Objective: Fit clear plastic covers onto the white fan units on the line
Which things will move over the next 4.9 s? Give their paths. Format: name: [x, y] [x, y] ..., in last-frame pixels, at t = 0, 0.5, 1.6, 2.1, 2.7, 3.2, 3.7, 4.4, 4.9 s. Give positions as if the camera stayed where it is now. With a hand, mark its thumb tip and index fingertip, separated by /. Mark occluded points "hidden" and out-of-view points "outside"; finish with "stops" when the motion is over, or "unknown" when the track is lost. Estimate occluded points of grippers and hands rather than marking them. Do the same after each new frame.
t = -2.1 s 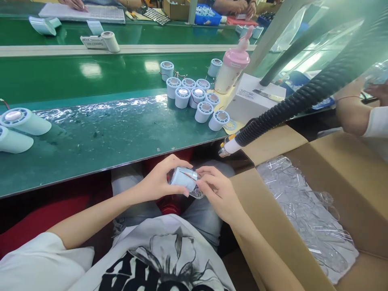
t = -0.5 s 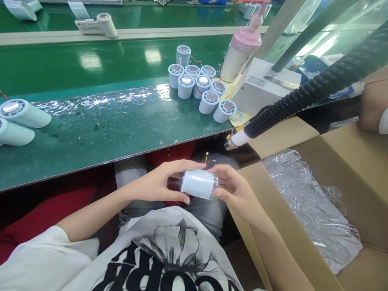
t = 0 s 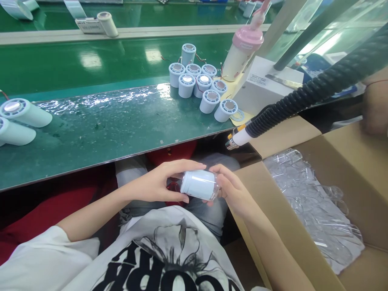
pale blue fan unit: [198, 184] [200, 187] [200, 184] [167, 98] [138, 20] [158, 34] stops
clear plastic cover: [203, 185] [205, 187] [203, 185] hidden hidden [169, 50] stops
pale blue fan unit: [176, 74] [176, 74] [176, 74] [176, 74] [176, 74] [170, 72] [174, 111] [180, 183] [188, 174]
clear plastic cover: hidden hidden hidden hidden hidden hidden [266, 173] [206, 172] [201, 176]
right hand: [213, 172]/[209, 176] [210, 165]/[198, 184] [208, 199]/[202, 175] [281, 159]/[275, 156] [289, 164]/[273, 150] [277, 166]/[281, 163] [279, 178]/[264, 160] [206, 180]/[193, 167] [204, 176]/[204, 184]

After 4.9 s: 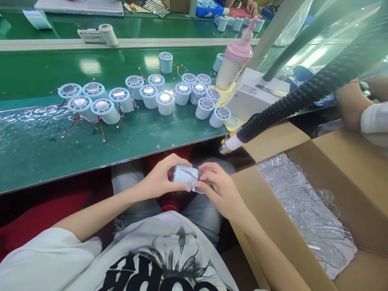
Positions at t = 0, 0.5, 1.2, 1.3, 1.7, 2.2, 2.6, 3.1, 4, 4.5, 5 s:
pale blue fan unit: [184, 178] [187, 182] [189, 186] [189, 187] [189, 187] [190, 189] [192, 188] [192, 187] [165, 26] [158, 52] [158, 52]
clear plastic cover: [196, 180] [192, 183] [195, 187] [195, 188] [194, 189] [196, 191] [198, 190] [196, 189] [168, 29] [159, 55] [159, 55]
pale blue fan unit: [182, 94] [182, 94] [182, 94] [182, 94] [182, 94] [182, 94] [182, 94] [182, 94] [182, 94] [182, 94] [170, 93]
left hand: [191, 190]/[191, 169] [187, 195]/[194, 169] [184, 206]/[196, 168] [183, 207]/[196, 168] [181, 207]/[194, 170] [180, 210]/[196, 172] [183, 207]/[199, 177] [186, 203]/[197, 170] [172, 46]/[160, 40] [182, 76]/[172, 76] [171, 92]/[174, 95]
right hand: [199, 181]/[200, 188] [197, 196]/[195, 182] [200, 200]/[200, 178] [202, 198]/[201, 178] [201, 185]/[200, 178] [203, 172]/[196, 187] [205, 171]/[191, 199] [198, 203]/[196, 181] [268, 160]/[265, 162] unknown

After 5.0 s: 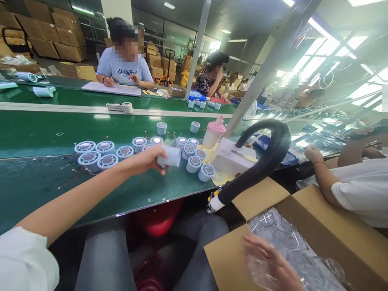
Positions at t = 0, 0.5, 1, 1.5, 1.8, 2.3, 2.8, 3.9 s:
pale blue fan unit: [170, 156] [172, 238] [179, 245] [182, 242] [183, 247] [183, 253] [183, 255] [184, 258]
clear plastic cover: hidden [191, 240] [188, 251] [185, 245] [186, 249] [186, 255] [186, 258] [188, 261]
left hand: [171, 157]/[173, 157] [180, 237]/[182, 231] [179, 273]/[190, 230] [180, 259]/[188, 221] [177, 277]/[191, 223] [173, 282]/[190, 229] [172, 284]/[191, 232] [174, 284]/[191, 236]

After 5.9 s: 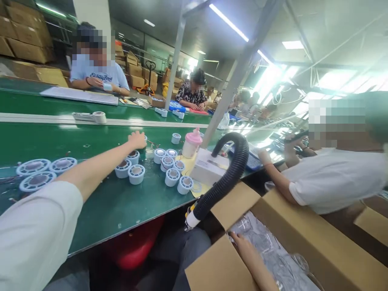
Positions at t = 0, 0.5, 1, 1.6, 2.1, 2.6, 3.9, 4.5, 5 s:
pale blue fan unit: [141, 141] [149, 149] stops
pale blue fan unit: [159, 155] [157, 156] [142, 215] [149, 274] [152, 279] outside outside outside outside
clear plastic cover: hidden hidden [196, 271] [157, 286] [151, 287] outside outside outside outside
left hand: [153, 140]/[150, 136] [168, 152]/[165, 153] [156, 206]/[155, 224] outside/[162, 254] outside/[163, 252] outside/[163, 257] outside/[167, 265] outside/[165, 270] outside/[164, 275]
right hand: [234, 242]/[226, 234] [250, 241]/[253, 253] [200, 279]/[194, 249] [165, 268]/[164, 284] outside/[165, 276] outside/[166, 278] outside/[171, 281] outside/[171, 277] [173, 280]/[169, 289]

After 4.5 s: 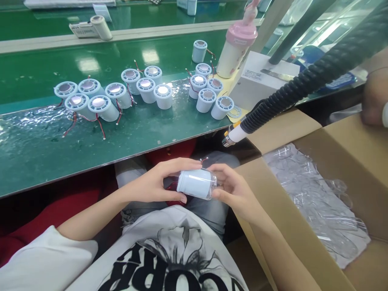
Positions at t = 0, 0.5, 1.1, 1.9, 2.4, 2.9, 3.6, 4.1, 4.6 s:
pale blue fan unit: [195, 184] [195, 185] [195, 183] [198, 179] [187, 101] [178, 41] stops
clear plastic cover: [201, 185] [201, 187] [201, 185] [202, 181] [188, 104] [178, 45] stops
pale blue fan unit: [206, 100] [206, 100] [206, 100] [206, 100] [206, 100] [206, 100] [183, 149] [179, 182] [194, 181]
clear plastic cover: hidden hidden hidden hidden hidden hidden [221, 169] [201, 177] [201, 182]
left hand: [186, 204]/[202, 167] [184, 205]/[201, 170] [186, 200]/[200, 169] [192, 194]/[200, 164] unknown
right hand: [209, 192]/[207, 173] [211, 174]/[205, 180] [213, 164]/[195, 193] [198, 201]/[195, 170] [276, 159]/[277, 158] [273, 165]/[277, 170] [219, 183]/[214, 162] [196, 186]/[194, 185] [206, 171]/[211, 185]

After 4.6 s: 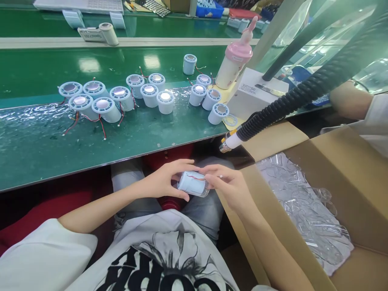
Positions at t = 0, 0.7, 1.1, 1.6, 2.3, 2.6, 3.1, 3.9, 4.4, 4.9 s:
pale blue fan unit: [192, 184] [194, 183] [205, 165] [212, 153] [204, 167] [205, 173] [205, 179] [200, 190] stops
clear plastic cover: [199, 185] [198, 184] [210, 169] [214, 158] [211, 173] [211, 178] [210, 182] [206, 192] stops
left hand: [191, 201]/[200, 171] [187, 202]/[200, 166] [204, 167]/[204, 148] [217, 146]/[214, 142] [205, 159]/[198, 160] [206, 163]/[196, 166] [196, 194]/[205, 163] [188, 209]/[210, 173] [185, 212]/[210, 174] [186, 210]/[208, 177]
right hand: [204, 174]/[208, 188] [204, 198]/[203, 176] [211, 179]/[217, 166] [216, 163]/[220, 156] [221, 174]/[216, 167] [223, 176]/[216, 171] [210, 198]/[217, 178] [215, 194]/[213, 181] [216, 181]/[207, 186] [210, 172]/[196, 199]

